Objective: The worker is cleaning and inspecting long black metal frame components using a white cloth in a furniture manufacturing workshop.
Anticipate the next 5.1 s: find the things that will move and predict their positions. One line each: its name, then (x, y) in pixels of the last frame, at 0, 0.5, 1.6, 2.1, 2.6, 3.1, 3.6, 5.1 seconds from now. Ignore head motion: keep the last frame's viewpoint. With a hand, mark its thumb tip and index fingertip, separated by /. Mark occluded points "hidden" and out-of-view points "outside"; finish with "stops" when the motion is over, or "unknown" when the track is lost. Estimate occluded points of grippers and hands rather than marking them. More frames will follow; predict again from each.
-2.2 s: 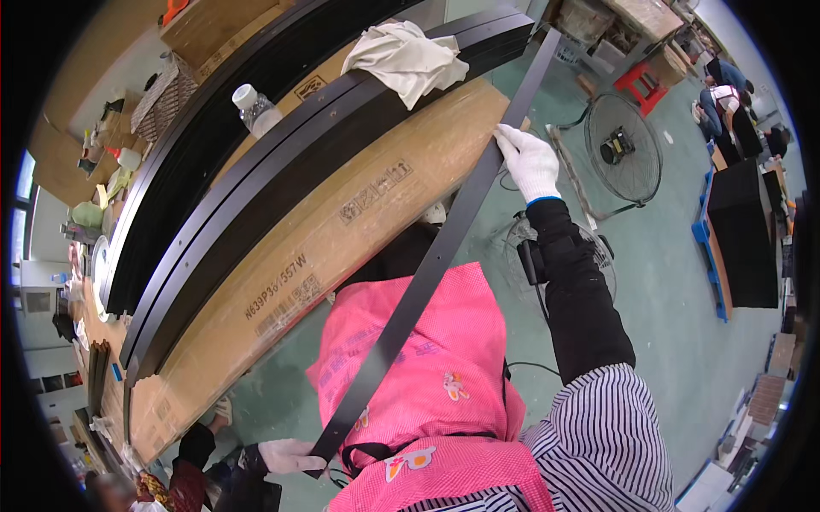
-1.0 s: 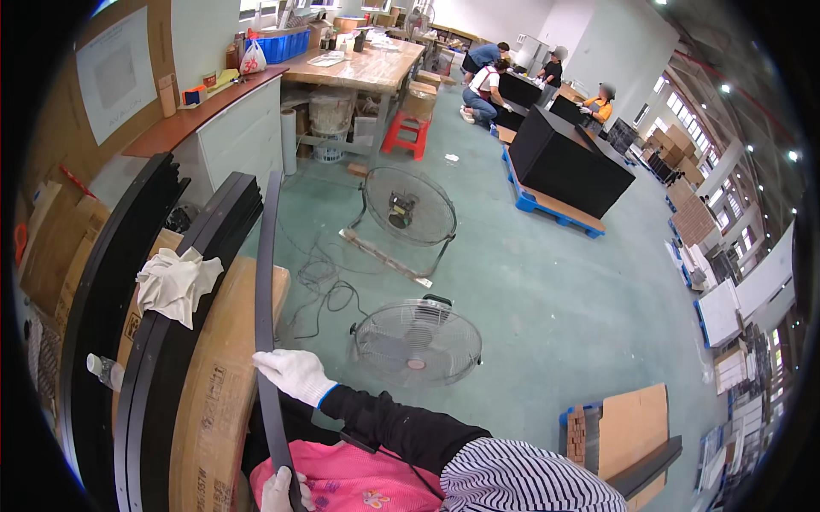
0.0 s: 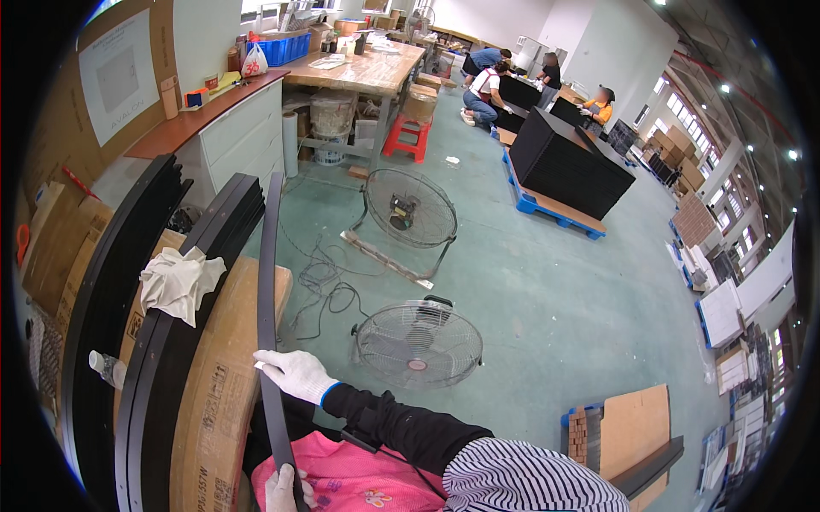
left hand: (286, 463)/(299, 473) (289, 464)/(301, 473) (301, 470)/(304, 475) stops

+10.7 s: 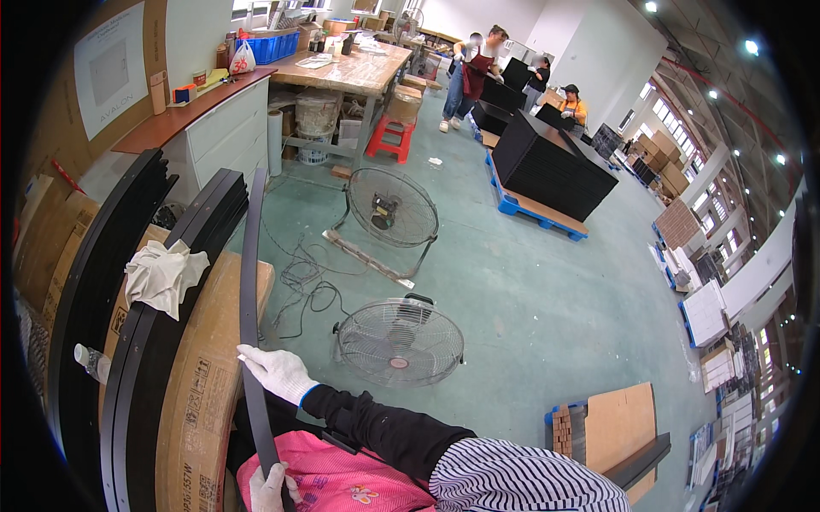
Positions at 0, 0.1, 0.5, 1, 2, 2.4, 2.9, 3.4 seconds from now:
long black metal strip: (249, 333) (249, 332) (245, 333) (263, 423) (263, 423) (259, 424) (263, 429) (267, 429)
small black-handled blade: hidden hidden hidden hidden hidden hidden (252, 347) (259, 399)
left hand: (280, 463)/(285, 464) (281, 463)/(285, 464) (281, 468)/(286, 477) (266, 502)/(303, 510) outside outside outside outside
right hand: (245, 361)/(241, 346) (246, 360)/(242, 345) (241, 365)/(239, 354) (285, 488)/(272, 483) (258, 301)/(256, 291) (257, 344)/(247, 336) (264, 347)/(254, 339) (271, 393)/(257, 390)

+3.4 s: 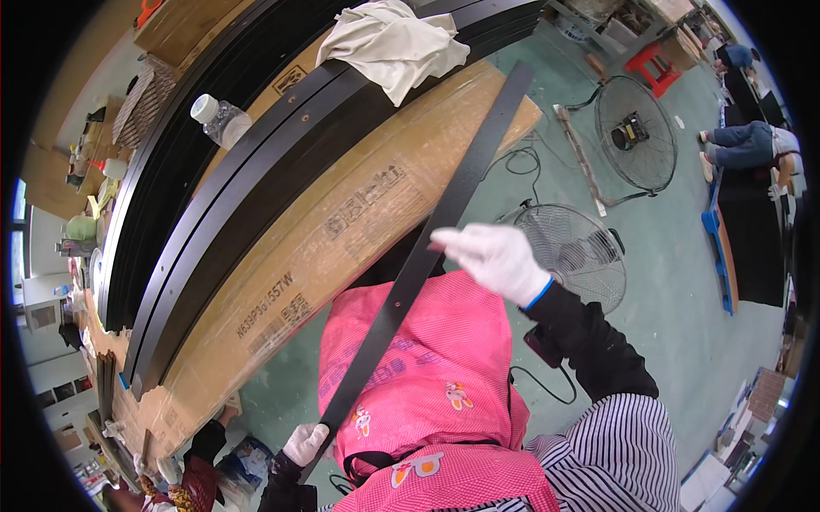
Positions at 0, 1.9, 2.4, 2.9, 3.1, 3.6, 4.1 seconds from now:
long black metal strip: (413, 275) (385, 265) (379, 310) (397, 309) (401, 308) (405, 306) (408, 266)
left hand: (321, 424)/(330, 447) (302, 441)/(306, 448) (304, 455)/(308, 462) (311, 457)/(306, 455) (314, 456)/(312, 461) (315, 455)/(315, 460) (328, 437)/(325, 441)
right hand: (455, 249)/(442, 236) (511, 111)/(507, 104) (517, 110)/(512, 101) (516, 110)/(509, 104) (490, 157)/(484, 148) (532, 98)/(534, 94) (392, 336)/(382, 336)

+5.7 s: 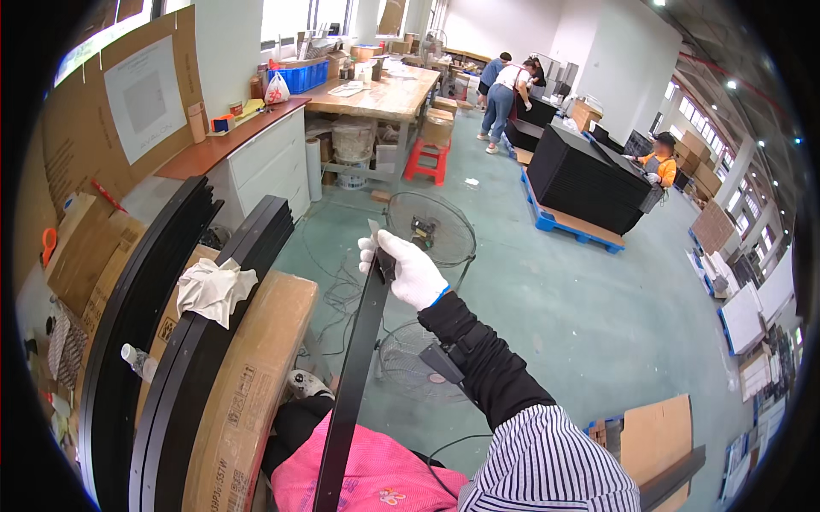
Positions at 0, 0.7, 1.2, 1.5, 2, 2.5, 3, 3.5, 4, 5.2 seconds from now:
long black metal strip: (348, 403) (330, 293) (348, 296) (347, 350) (315, 407) (267, 426) (127, 428) (104, 391) (118, 410) (96, 385)
small black-handled blade: (382, 252) (276, 445) (290, 424) (298, 411) (313, 388) (242, 415) (111, 416) (91, 380) (104, 401) (247, 452)
left hand: outside (322, 456)/(304, 448) (296, 473)/(263, 455) outside outside outside unknown
right hand: (385, 232)/(369, 237) (290, 447)/(287, 447) (287, 463)/(277, 461) (317, 375)/(312, 385) (305, 376)/(297, 382) (236, 416)/(232, 412) (100, 409)/(108, 417) (80, 365)/(85, 376) (95, 397)/(98, 403) (242, 454)/(238, 450)

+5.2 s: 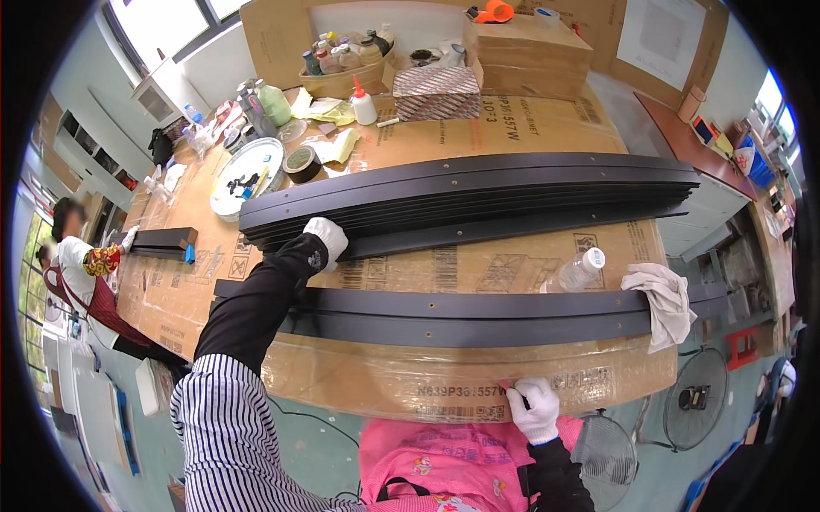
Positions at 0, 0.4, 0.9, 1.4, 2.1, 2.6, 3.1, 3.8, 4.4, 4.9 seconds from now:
long black metal strip: (430, 333) (430, 333) (430, 333) (430, 333) (548, 395) (498, 433) (577, 394) (528, 402) (535, 410) (529, 416)
white cloth: (662, 301) (662, 301) (662, 301) (662, 301) (718, 374) (562, 416) (567, 416) (719, 360) (525, 441) (700, 378)
small black-handled blade: (511, 390) (509, 393) (511, 382) (505, 355) (517, 371) stops
left hand: (332, 269)/(326, 251) (341, 257)/(332, 249) (459, 352)/(466, 315) (453, 335)/(450, 309) (476, 431)/(477, 404) (438, 472)/(439, 442) (420, 469)/(424, 442) (389, 465)/(398, 436) (386, 475)/(397, 444) (384, 477)/(389, 458)
right hand: (510, 391)/(518, 391) (508, 390)/(516, 392) (509, 382)/(515, 383) (523, 365)/(533, 353) (731, 379)/(748, 371) (561, 443)/(559, 437) (580, 440)/(579, 440) (739, 364)/(737, 353) (550, 458)/(552, 455) (716, 368)/(715, 366)

